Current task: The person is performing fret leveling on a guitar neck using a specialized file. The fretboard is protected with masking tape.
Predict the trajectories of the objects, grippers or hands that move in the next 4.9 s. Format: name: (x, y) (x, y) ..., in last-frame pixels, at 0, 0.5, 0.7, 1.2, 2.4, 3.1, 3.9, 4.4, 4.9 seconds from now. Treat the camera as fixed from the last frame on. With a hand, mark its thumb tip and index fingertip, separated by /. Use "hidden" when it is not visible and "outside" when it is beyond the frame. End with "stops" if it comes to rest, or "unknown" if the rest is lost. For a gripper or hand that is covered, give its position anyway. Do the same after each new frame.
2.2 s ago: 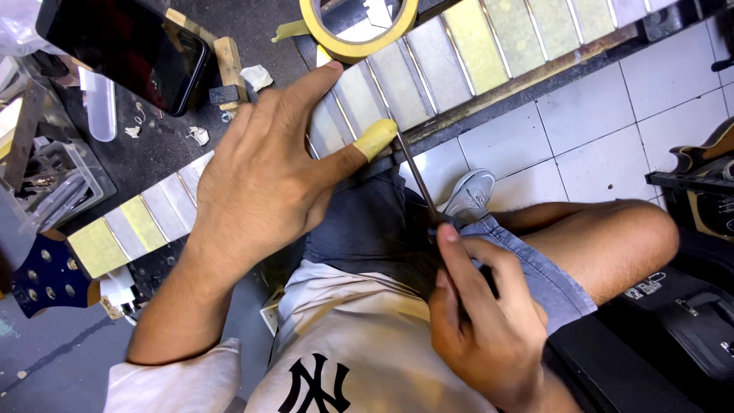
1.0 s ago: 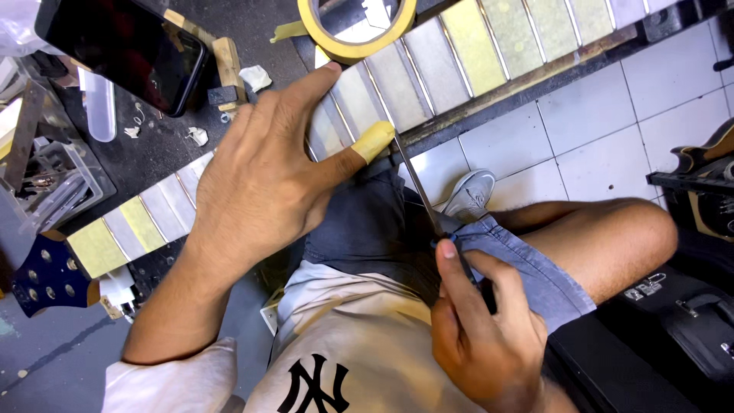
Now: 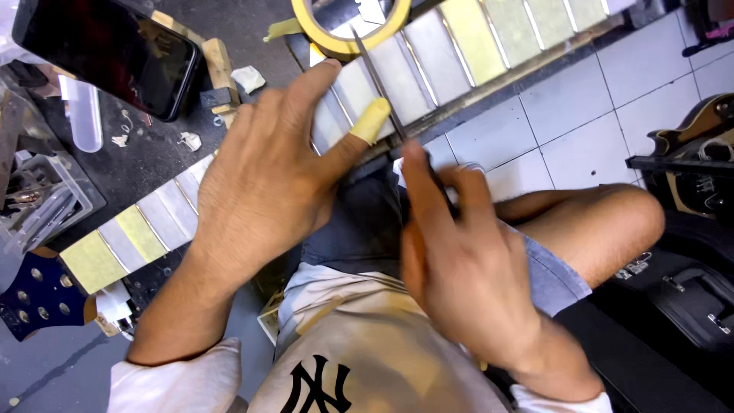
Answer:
fret file with black and blue handle: (404, 138) (397, 125) (422, 194) (393, 124) (403, 145) (517, 111) (411, 126) (435, 176) (422, 154)
left hand: (329, 159)/(375, 120) (347, 151)/(355, 133) (337, 161)/(364, 145) (339, 154)/(369, 123) (324, 160)/(357, 126) (352, 146)/(358, 98) (352, 122)/(362, 93) (351, 139)/(368, 123) (349, 134)/(362, 111)
right hand: (418, 230)/(417, 158) (411, 214)/(405, 138) (439, 256)/(431, 207) (421, 216)/(399, 146) (421, 238)/(416, 167) (504, 187)/(546, 129) (445, 176)/(432, 128) (448, 215)/(437, 173) (448, 205)/(438, 150)

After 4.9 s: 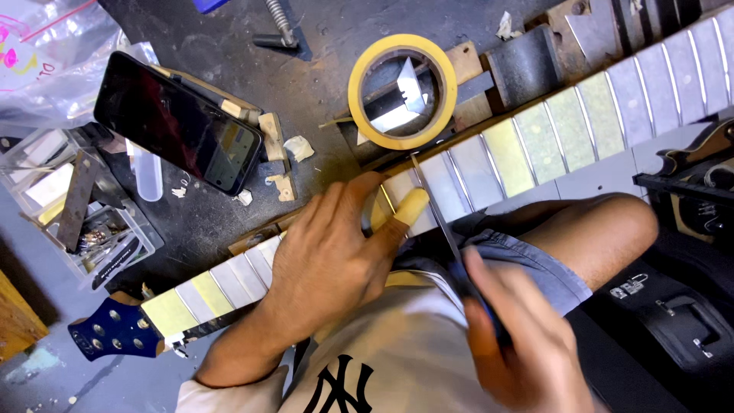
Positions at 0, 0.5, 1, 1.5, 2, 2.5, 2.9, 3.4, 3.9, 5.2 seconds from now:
fret file with black and blue handle: (455, 255) (450, 238) (469, 284) (493, 269) (551, 100) stops
left hand: (393, 231)/(405, 211) (385, 235)/(401, 210) (389, 234)/(401, 218) (400, 252)/(392, 229) (144, 216)/(187, 219) (146, 248)/(168, 234) (158, 216)/(179, 216) (121, 254)/(155, 229) (142, 247)/(167, 232) (164, 229)/(184, 223)
right hand: (476, 304)/(470, 255) (471, 291)/(465, 240) (481, 325)/(480, 287) (494, 317)/(519, 272) (529, 174)/(581, 108) (533, 168)/(586, 96) (533, 170)/(580, 99) (534, 167)/(581, 96) (536, 169)/(583, 99) (535, 169)/(587, 100)

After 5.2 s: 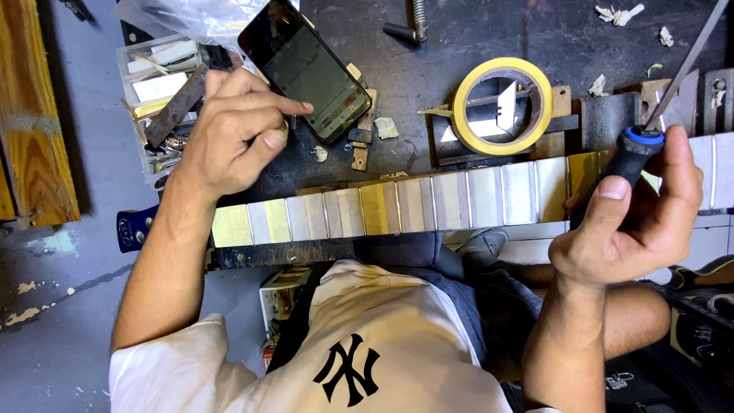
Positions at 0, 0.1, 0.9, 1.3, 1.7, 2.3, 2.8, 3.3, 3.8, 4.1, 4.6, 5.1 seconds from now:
left hand: (282, 134)/(278, 146) (282, 138)/(285, 147) (282, 139)/(291, 150) (285, 136)/(316, 124) (281, 130)/(316, 123) (247, 123)/(288, 119) (284, 61)/(336, 37) (287, 45)/(339, 32) (303, 54)/(341, 45) (304, 60)/(341, 48) (304, 58)/(344, 44) (296, 64)/(340, 65)

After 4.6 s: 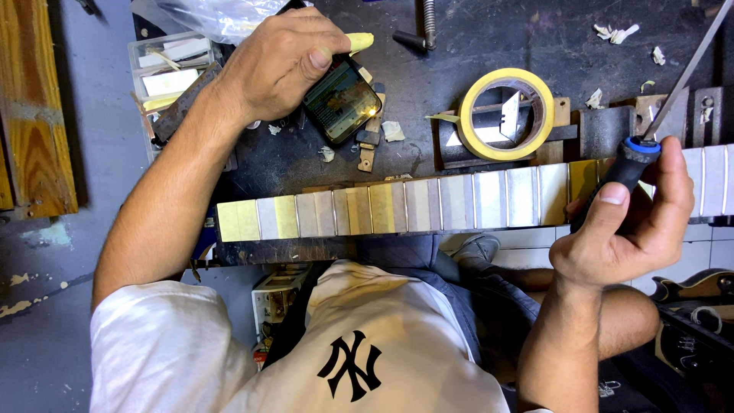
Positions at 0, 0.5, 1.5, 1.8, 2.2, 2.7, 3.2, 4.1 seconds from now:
fret file with black and blue handle: (649, 134) (649, 136) (651, 128) (610, 230) (504, 271) (515, 229) (515, 233) (517, 306)
left hand: (327, 57)/(362, 46) (320, 62)/(357, 67) (404, 210)/(404, 178) (471, 236)/(475, 206) (476, 227)/(472, 216) (478, 226)/(480, 229) (474, 221)/(477, 216) (481, 230)/(480, 225)
right hand: (618, 189)/(674, 149) (619, 189)/(676, 152) (627, 183)/(678, 142) (593, 276)/(627, 236) (507, 322)/(524, 284) (515, 290)/(527, 251) (512, 290)/(525, 249) (517, 340)/(527, 306)

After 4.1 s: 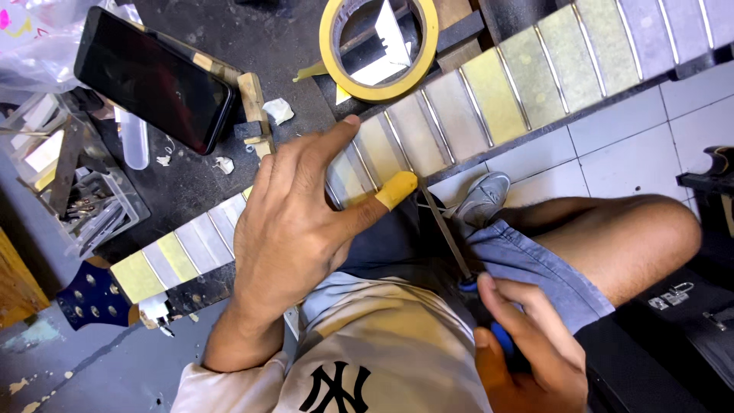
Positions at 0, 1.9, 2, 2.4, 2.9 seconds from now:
fret file with black and blue handle: (466, 273) (540, 226) stops
black smartphone: (154, 80) hidden (157, 91) (168, 87) (167, 87)
right hand: (477, 314)/(475, 270) (525, 274)/(563, 234) (527, 274)/(564, 234) stops

